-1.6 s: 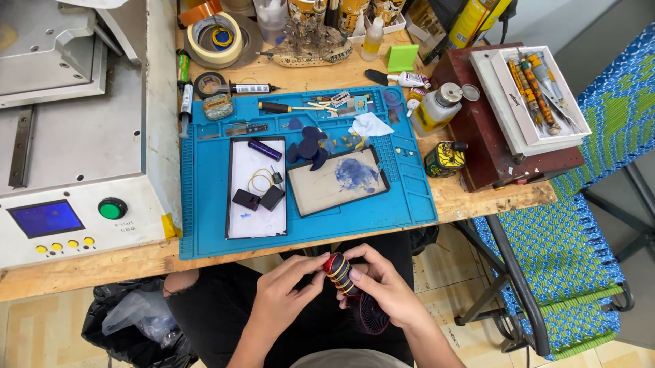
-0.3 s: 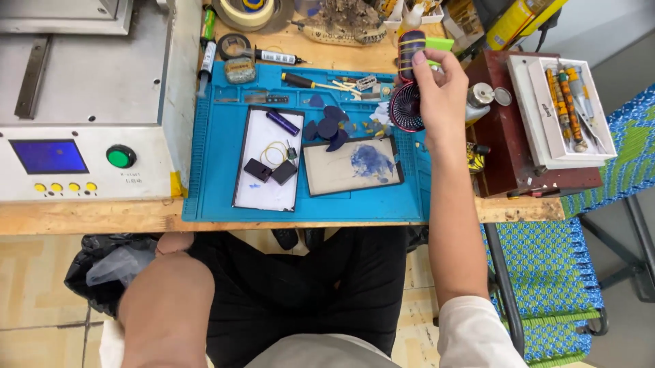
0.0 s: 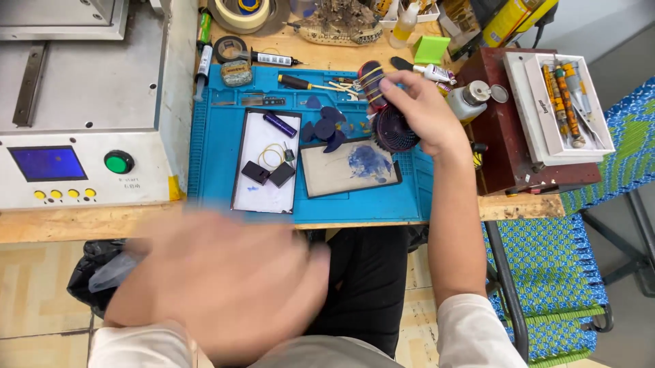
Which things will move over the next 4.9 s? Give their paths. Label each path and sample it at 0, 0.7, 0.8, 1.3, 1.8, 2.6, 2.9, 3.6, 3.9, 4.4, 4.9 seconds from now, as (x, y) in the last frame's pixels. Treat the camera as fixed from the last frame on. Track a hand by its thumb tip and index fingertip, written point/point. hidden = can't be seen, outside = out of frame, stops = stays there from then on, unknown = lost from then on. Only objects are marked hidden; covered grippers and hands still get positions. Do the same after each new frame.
dark handheld mini fan wrapped with yellow rubber bands: (383, 106) (360, 152) (359, 151) (359, 151) (359, 149) (361, 151) (360, 150) (360, 152) (359, 153) (358, 155) (354, 146)
left hand: (272, 227)/(299, 220) (344, 159)/(352, 126) (344, 155)/(351, 122) (343, 157)/(347, 123) (342, 154)/(346, 121) (343, 159)/(344, 126) (342, 152)/(343, 121) (342, 159)/(345, 126) (341, 159)/(343, 128) (343, 161)/(344, 132) (339, 157)/(336, 128)
right hand: (381, 84)/(381, 86) (352, 139)/(341, 140) (352, 138)/(344, 139) (352, 136)/(345, 138) (351, 136)/(344, 137) (352, 138)/(345, 139) (351, 136)/(345, 136) (352, 139)/(346, 140) (349, 143)/(343, 144) (350, 142)/(345, 146) (355, 120)/(342, 119)

